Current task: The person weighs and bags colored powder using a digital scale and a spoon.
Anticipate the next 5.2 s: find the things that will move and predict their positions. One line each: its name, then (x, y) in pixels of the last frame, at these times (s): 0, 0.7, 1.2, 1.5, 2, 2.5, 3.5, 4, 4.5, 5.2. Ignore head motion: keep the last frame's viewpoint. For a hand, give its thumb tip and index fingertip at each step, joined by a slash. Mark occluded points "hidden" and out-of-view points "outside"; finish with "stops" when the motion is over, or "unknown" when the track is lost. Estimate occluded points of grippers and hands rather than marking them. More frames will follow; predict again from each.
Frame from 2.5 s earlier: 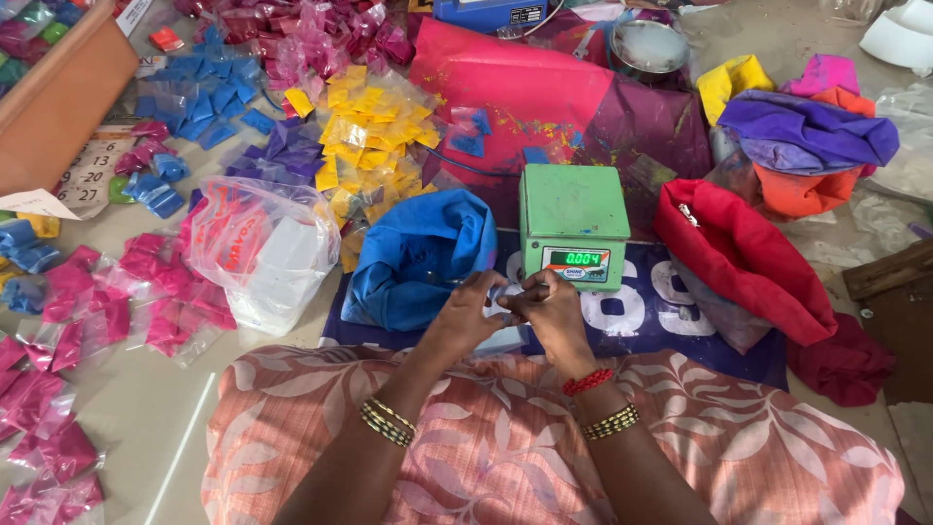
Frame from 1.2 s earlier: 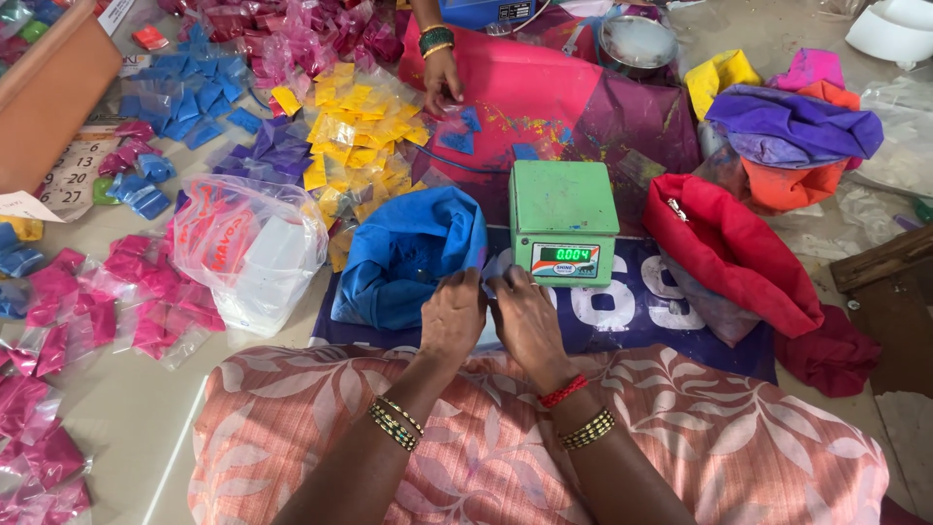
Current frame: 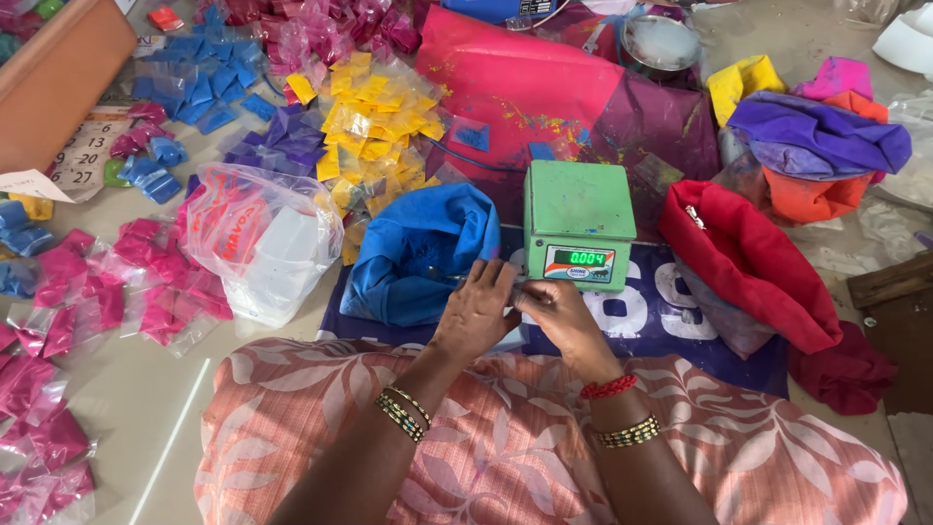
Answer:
metal spoon: (446, 276) (463, 290) (467, 286) (469, 284) (473, 279) (464, 282) (484, 235) (489, 210) (478, 239) (464, 277)
small clear plastic pouch: (513, 296) (395, 229) (399, 227) (400, 230) (402, 231) (404, 236) (439, 245) (415, 231) (476, 248) (592, 181)
left hand: (516, 314)/(510, 271) (423, 246)/(387, 212) (425, 247)/(388, 212) (425, 249)/(388, 215) (425, 252)/(390, 215) (424, 258)/(391, 217) (444, 279)/(423, 230) (440, 254)/(409, 217) (475, 282)/(455, 230) (487, 303)/(486, 275)
right hand: (514, 294)/(507, 294) (475, 295)/(476, 289) (489, 275)/(476, 264) (476, 274)/(458, 262) (491, 283)/(482, 275) (480, 277)/(472, 274) (509, 225)/(500, 224) (526, 221)/(516, 207) (469, 262)/(477, 237) (607, 178)/(607, 181)

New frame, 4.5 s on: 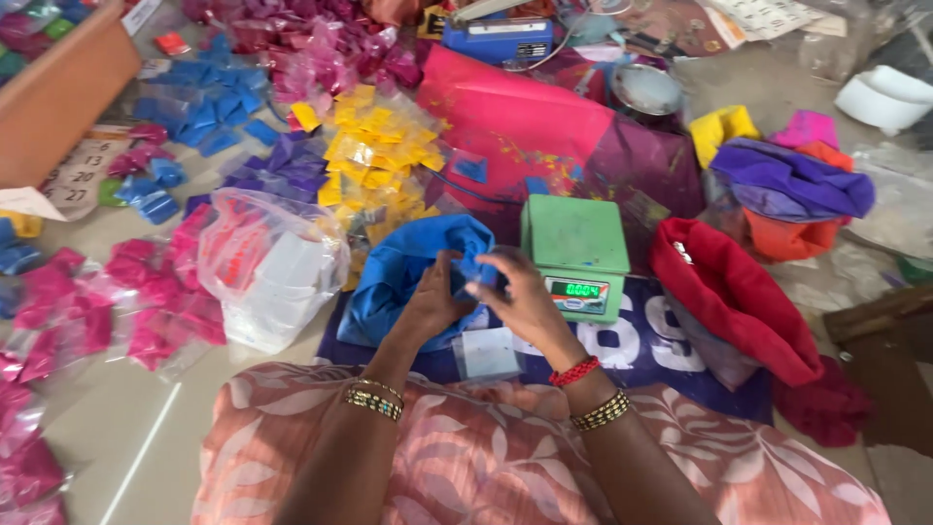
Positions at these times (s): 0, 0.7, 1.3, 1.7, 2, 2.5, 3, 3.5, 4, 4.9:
metal spoon: (483, 263) (471, 301) stops
small clear plastic pouch: (478, 273) (587, 212) (588, 226) stops
small clear plastic pouch: hidden hidden hidden (498, 357) (503, 351) (509, 335) (495, 336) (517, 326) (511, 331) (530, 340)
left hand: (475, 305)/(457, 254) (486, 327)/(485, 299) (490, 350)/(491, 321) (480, 336)/(483, 330) (491, 341)/(488, 336) (499, 335)/(499, 321) (477, 325)/(484, 314) (522, 320)/(517, 312) (503, 315)/(506, 306) (536, 360)/(543, 305)
right hand: (474, 286)/(481, 262) (602, 210)/(602, 213) (564, 318)/(554, 309) (514, 369)/(523, 350) (515, 358)/(525, 341) (524, 352)/(525, 340) (537, 339)/(533, 331) (521, 342)/(531, 330) (508, 347)/(508, 329) (537, 332)/(528, 335)

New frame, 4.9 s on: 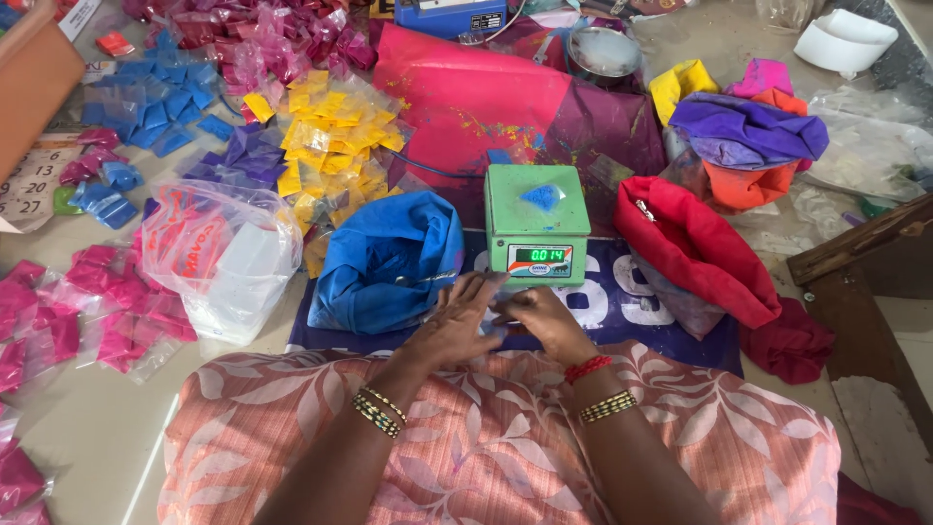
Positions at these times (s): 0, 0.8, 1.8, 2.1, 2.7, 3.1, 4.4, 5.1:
small clear plastic pouch: (541, 197) (541, 197) (460, 136) (440, 153) stops
small clear plastic pouch: (493, 314) (464, 265) (413, 214) (410, 222) (392, 240) (408, 253) (406, 256) (396, 245)
left hand: (499, 332)/(502, 277) (489, 282)/(462, 255) (437, 227)/(404, 208) (439, 231)/(402, 209) (424, 255)/(386, 227) (435, 275)/(402, 245) (434, 276)/(403, 247) (417, 265)/(380, 235)
right hand: (500, 305)/(493, 309) (579, 218)/(575, 202) (481, 126)/(476, 130) (441, 250)/(437, 242) (474, 375)/(472, 341) (526, 310)/(529, 295) (522, 317)/(535, 269) (460, 287)/(465, 262)

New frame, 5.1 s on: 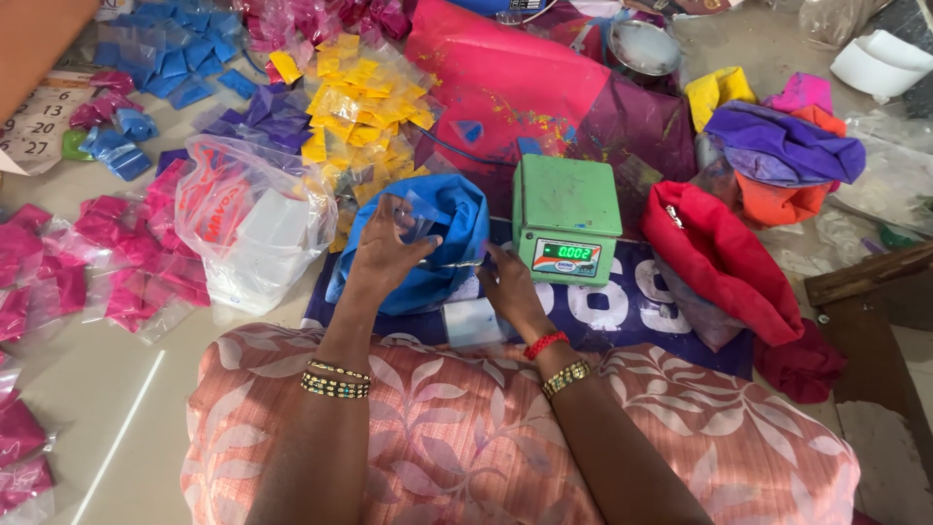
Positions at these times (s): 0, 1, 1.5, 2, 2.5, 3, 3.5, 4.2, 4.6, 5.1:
metal spoon: (461, 264) (453, 259) (438, 268) (474, 217) (475, 214) (466, 197) (445, 261) (459, 266) (455, 259) (480, 207)
small clear plastic pouch: (420, 220) (393, 206) (393, 207) (403, 227) (421, 230) (391, 208) (391, 208) (392, 210) (393, 213) (415, 225)
left hand: (439, 242)/(405, 208) (420, 229)/(379, 184) (419, 231)/(382, 194) (415, 250)/(390, 210) (427, 256)/(403, 216) (410, 231)/(373, 200) (409, 227)/(372, 196) (412, 231)/(374, 198) (410, 235)/(376, 201) (419, 253)/(397, 215)
right hand: (477, 269)/(484, 244) (468, 259)/(461, 254) (446, 267)/(439, 265) (499, 217)/(492, 213) (507, 205)/(498, 203) (503, 205)/(493, 192) (456, 260)/(438, 253) (481, 264)/(468, 260) (476, 254)/(465, 254) (517, 206)/(506, 201)

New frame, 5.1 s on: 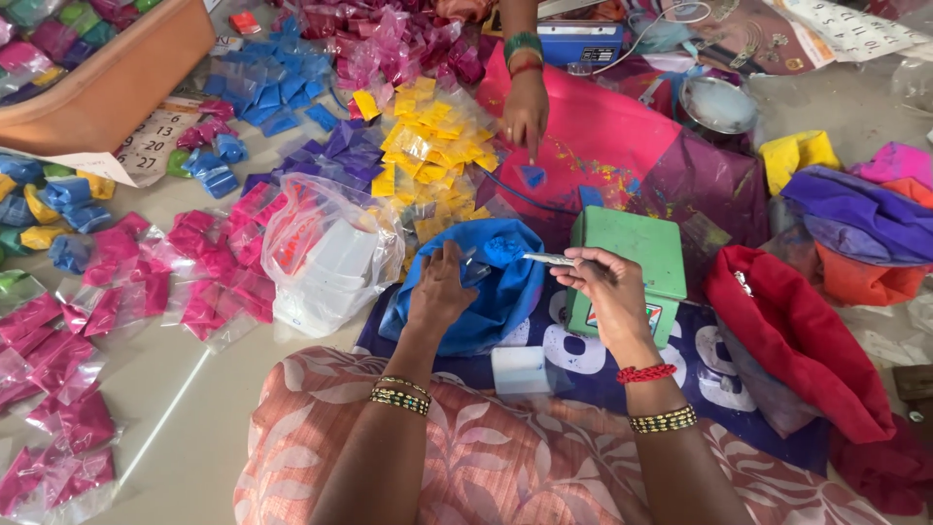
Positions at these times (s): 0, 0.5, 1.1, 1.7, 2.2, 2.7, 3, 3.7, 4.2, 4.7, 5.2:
metal spoon: (542, 258) (526, 272) (532, 274) (537, 272) (535, 305) (533, 311) (535, 306) (534, 306) (533, 305) (517, 308) (519, 295)
small clear plastic pouch: (474, 267) (482, 274) (487, 276) (488, 275) (475, 251) (521, 252) (593, 240) (676, 249) (654, 247) stops
left hand: (475, 294)/(458, 255) (482, 298)/(470, 259) (482, 299)/(470, 261) (484, 299)/(471, 260) (477, 246)/(482, 231) (499, 242)/(515, 236) (584, 247)/(585, 236) (642, 284)/(657, 271) (454, 292)/(451, 266) (459, 338)/(464, 333) (457, 346)/(461, 341)
right hand: (579, 260)/(568, 253) (555, 267)/(542, 265) (563, 269)/(551, 267) (573, 271)/(560, 266) (563, 303)/(551, 299) (546, 313)/(538, 303) (546, 320)/(544, 308) (546, 329)/(543, 328) (544, 331)/(543, 310) (528, 314)/(524, 301) (536, 308)/(532, 291)

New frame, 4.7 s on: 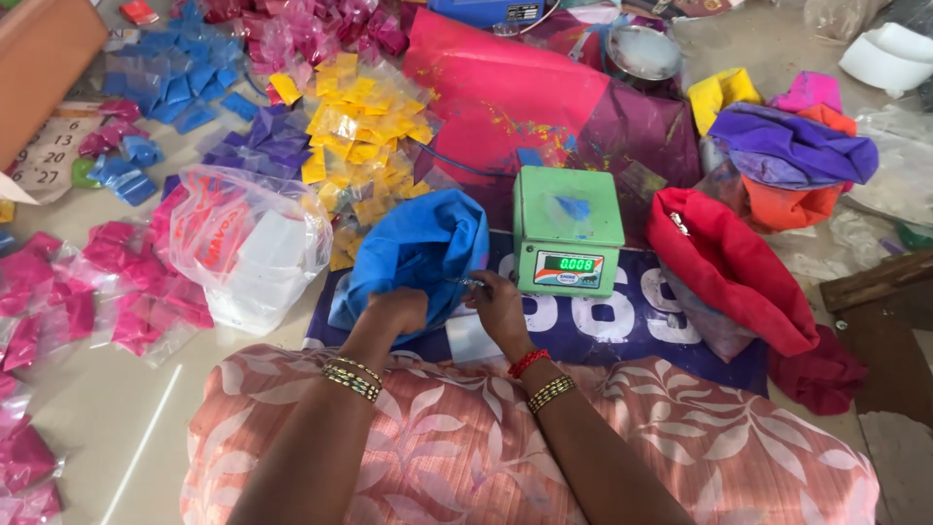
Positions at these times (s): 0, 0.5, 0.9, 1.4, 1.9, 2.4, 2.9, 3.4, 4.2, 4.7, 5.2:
metal spoon: (464, 281) (458, 268) (454, 263) (460, 274) (489, 264) (645, 256) (618, 241) (610, 233) (664, 230) stops
left hand: (411, 318)/(417, 313) (410, 326)/(415, 321) (410, 336)/(412, 337) (411, 341)/(413, 340) (413, 333)/(415, 331) (417, 333)/(417, 328) (419, 331)/(418, 327) (416, 330)/(417, 328) (520, 248)/(522, 218) (542, 220)/(545, 189) (553, 223)/(553, 190)
right hand: (474, 286)/(470, 274) (475, 279)/(470, 263) (476, 267)/(473, 255) (472, 273)/(467, 263) (531, 272)/(526, 263) (685, 275)/(684, 268) (648, 256)/(648, 250) (622, 259)/(624, 241) (696, 266)/(697, 262) stops

